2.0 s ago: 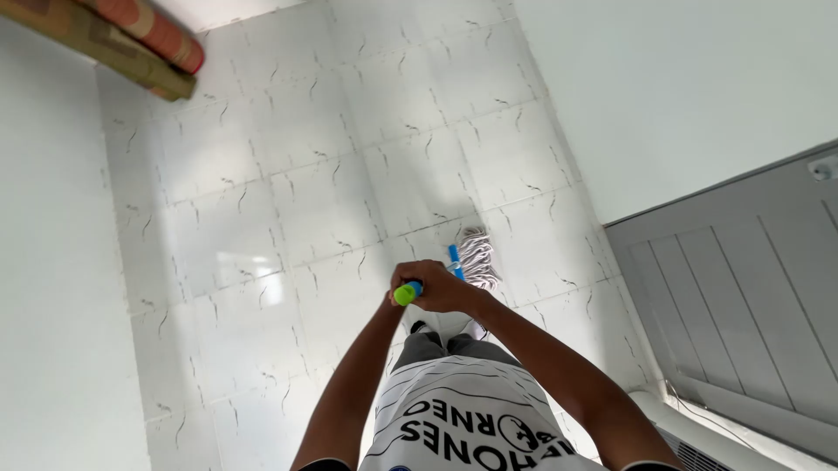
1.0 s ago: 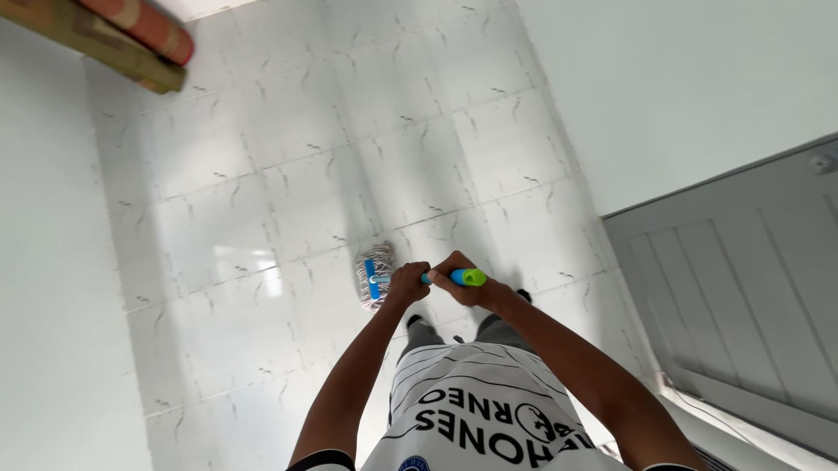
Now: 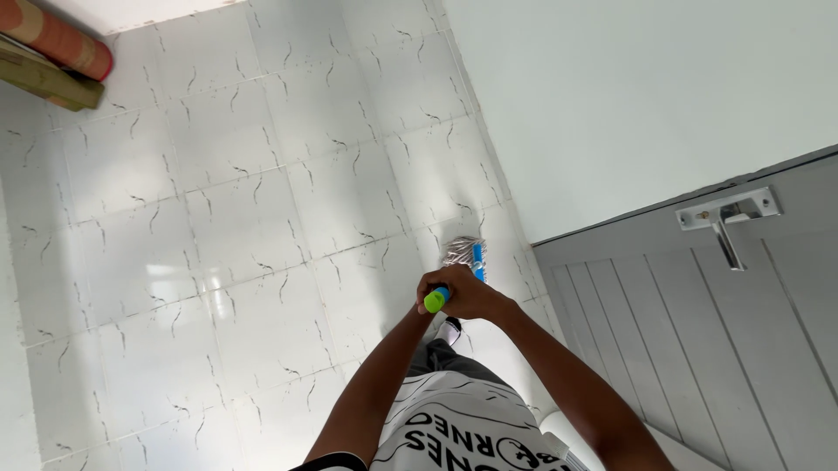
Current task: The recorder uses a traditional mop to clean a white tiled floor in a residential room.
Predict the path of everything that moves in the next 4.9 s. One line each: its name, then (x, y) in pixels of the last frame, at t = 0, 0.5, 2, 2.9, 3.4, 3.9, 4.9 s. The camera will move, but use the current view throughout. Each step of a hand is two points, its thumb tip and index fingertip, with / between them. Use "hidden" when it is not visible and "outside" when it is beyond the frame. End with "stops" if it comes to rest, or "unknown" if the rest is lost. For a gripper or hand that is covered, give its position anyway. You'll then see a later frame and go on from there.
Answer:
string mop with blue handle and green tip: (465, 262) (411, 273) (501, 241) (559, 269) (519, 279) (516, 275) (521, 298)
left hand: (421, 312)/(445, 278) (405, 284)/(405, 279) (496, 249)/(503, 238) (597, 315)/(583, 314) (571, 304)/(562, 297) (593, 297)/(588, 295) (565, 335)/(551, 344)
right hand: (426, 310)/(421, 302) (352, 320)/(356, 314) (464, 284)/(489, 286) (536, 275)/(540, 269) (489, 292)/(502, 296) (572, 288)/(516, 283) (505, 310)/(505, 307)

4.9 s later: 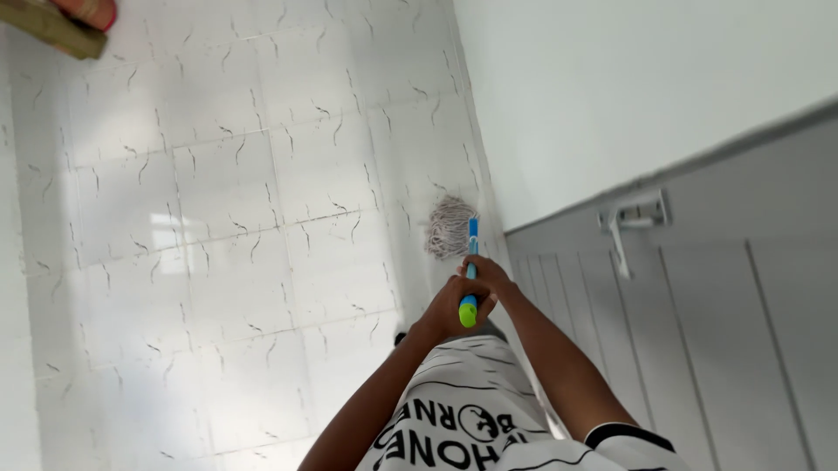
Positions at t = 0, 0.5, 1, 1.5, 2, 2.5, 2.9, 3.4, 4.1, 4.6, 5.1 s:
string mop with blue handle and green tip: (471, 262) (459, 301) (495, 294) (502, 316) (431, 326) (364, 357) (432, 323) (493, 304) (389, 304) (385, 284) (395, 241)
left hand: (496, 303)/(482, 310) (467, 344)/(456, 350) (515, 318)/(508, 332) (532, 361)/(523, 360) (408, 392)/(396, 389) (435, 422)/(417, 421) (458, 384)/(430, 395) (510, 359)/(498, 353) (413, 308)/(407, 322) (432, 282)/(424, 268) (432, 227)/(428, 229)
right hand: (462, 272)/(463, 268) (446, 305)/(455, 304) (489, 299)/(487, 295) (483, 319)/(494, 319) (411, 329)/(423, 329) (355, 360)/(361, 346) (417, 315)/(429, 316) (468, 300)/(478, 301) (416, 289)/(410, 292) (415, 295)/(409, 292) (424, 214)/(425, 216)

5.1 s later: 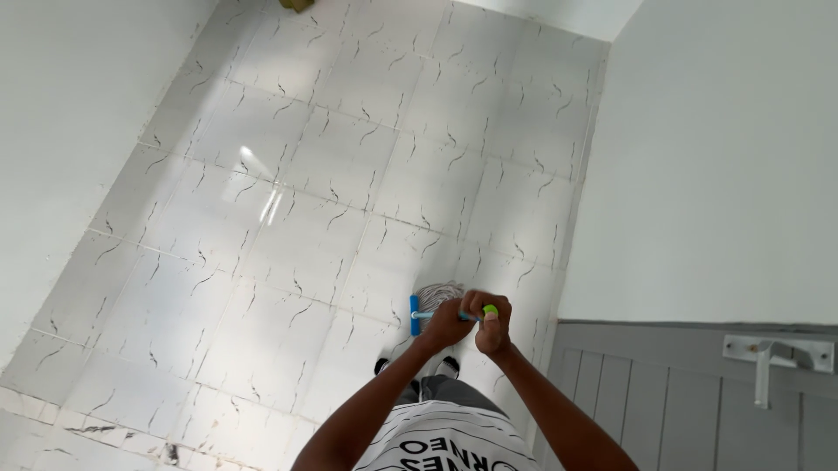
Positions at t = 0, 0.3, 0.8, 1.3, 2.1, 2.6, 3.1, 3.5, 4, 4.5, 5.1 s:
string mop with blue handle and green tip: (436, 314) (446, 301) (427, 287) (393, 303) (335, 292) (403, 294) (428, 291) (411, 290) (305, 267) (285, 264) (360, 287)
left hand: (472, 316)/(467, 315) (473, 314)/(475, 306) (449, 307)/(450, 303) (380, 293)/(383, 291) (377, 312)/(378, 308) (434, 323)/(432, 318) (441, 309)/(438, 303) (410, 297)/(411, 289) (328, 299)/(330, 285) (326, 294)/(326, 285) (406, 315)/(410, 307)
right hand: (486, 312)/(482, 312) (457, 298)/(466, 292) (428, 289)/(427, 293) (304, 313)/(311, 303) (371, 307)/(385, 326) (373, 303)/(387, 321) (377, 304)/(387, 309) (333, 285)/(336, 291) (240, 282)/(252, 289) (259, 278)/(281, 285) (373, 282)/(379, 300)

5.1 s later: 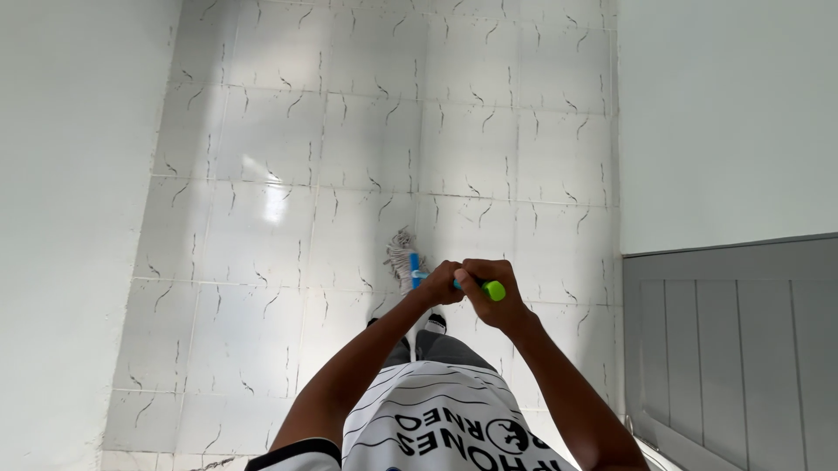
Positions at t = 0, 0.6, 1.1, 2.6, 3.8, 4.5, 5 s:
string mop with blue handle and green tip: (427, 276) (427, 262) (368, 253) (401, 244) (263, 249) (294, 252) (341, 264)
left hand: (467, 292)/(470, 283) (413, 302)/(436, 272) (360, 280)/(377, 272) (415, 260)/(416, 260) (293, 276)/(302, 265) (355, 271)/(358, 266) (364, 284)/(369, 283)
right hand: (459, 273)/(467, 289) (397, 304)/(400, 297) (292, 293)/(299, 290) (331, 257)/(350, 271) (221, 286)/(258, 288) (265, 255)/(282, 277) (293, 298)/(316, 306)

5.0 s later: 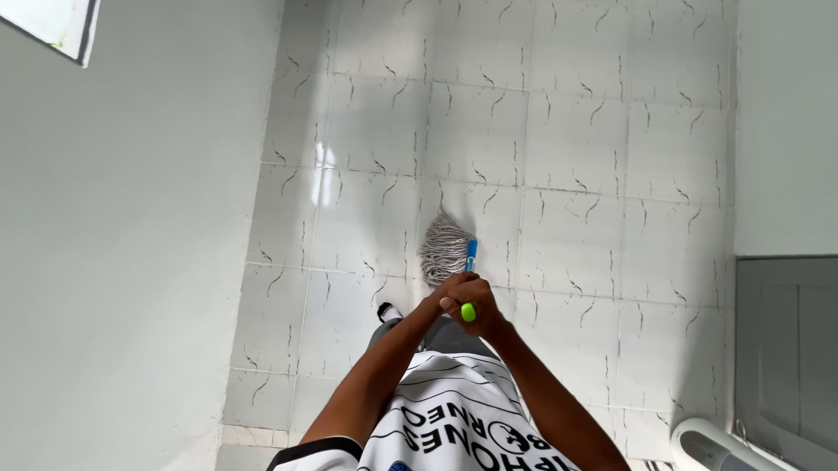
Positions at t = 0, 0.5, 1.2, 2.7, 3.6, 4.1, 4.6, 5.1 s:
string mop with blue handle and green tip: (467, 266) (440, 269) (341, 264) (287, 272) (206, 248) (180, 303) (182, 283) (219, 249)
left hand: (481, 285)/(483, 283) (460, 288)/(460, 282) (360, 282)/(355, 276) (343, 308)/(325, 308) (210, 334)/(207, 344) (184, 364)/(195, 362) (186, 341)/(188, 348) (223, 320)/(224, 331)
right hand: (441, 301)/(460, 310) (387, 302)/(391, 298) (283, 295)/(309, 297) (301, 288)/(304, 273) (227, 249)/(240, 248) (203, 313)/(215, 299) (204, 286)/(222, 280) (243, 279)/(247, 263)

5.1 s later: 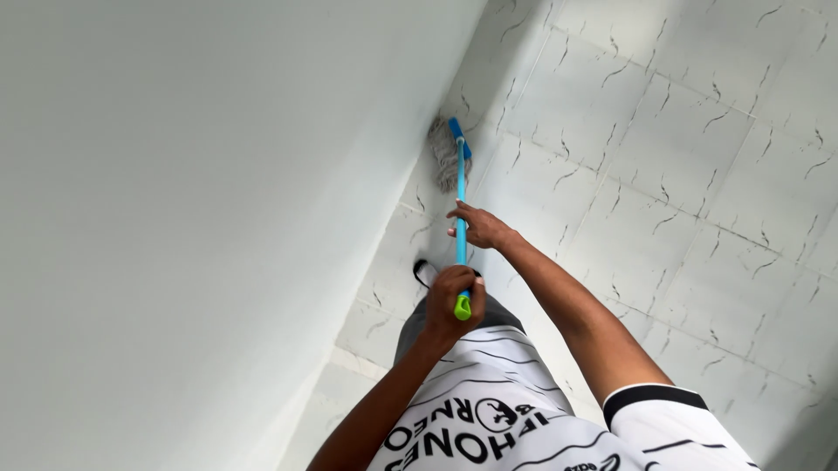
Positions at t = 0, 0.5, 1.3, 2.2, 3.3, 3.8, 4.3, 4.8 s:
string mop with blue handle and green tip: (461, 203) (492, 187) (451, 229) (463, 237) (430, 276) (391, 297) (421, 273) (433, 268)
left hand: (483, 282)/(478, 292) (530, 252)/(526, 269) (465, 300)/(465, 308) (523, 267)/(502, 283) (510, 315)/(495, 335) (462, 372)/(442, 366) (457, 307)/(461, 289) (456, 277)/(447, 263)
right hand: (448, 234)/(449, 218) (479, 222)/(480, 211) (436, 263)/(445, 254) (456, 254)/(468, 252) (433, 306)/(445, 298) (380, 301)/(392, 291) (464, 277)/(460, 261) (512, 311)/(473, 291)

